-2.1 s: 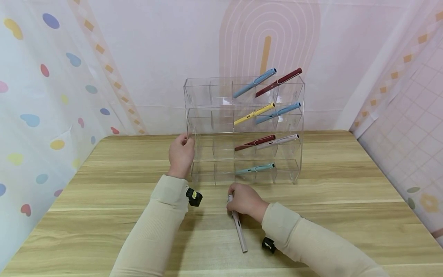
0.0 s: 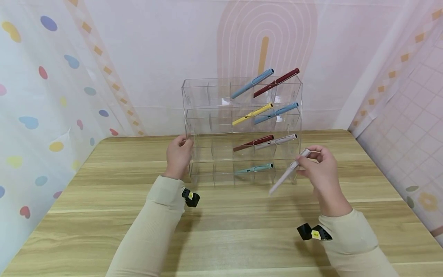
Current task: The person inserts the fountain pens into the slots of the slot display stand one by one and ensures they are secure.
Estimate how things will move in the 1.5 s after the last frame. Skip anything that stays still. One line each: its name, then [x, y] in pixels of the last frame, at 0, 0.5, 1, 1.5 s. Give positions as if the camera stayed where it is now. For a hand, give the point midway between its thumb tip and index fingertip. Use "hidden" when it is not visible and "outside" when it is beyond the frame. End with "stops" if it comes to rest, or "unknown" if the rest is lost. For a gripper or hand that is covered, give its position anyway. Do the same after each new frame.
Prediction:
pale lilac-gray fountain pen: [289, 172] [296, 157] [287, 160] [280, 164]
right hand: [290, 153] [300, 147] [291, 153] [281, 158]

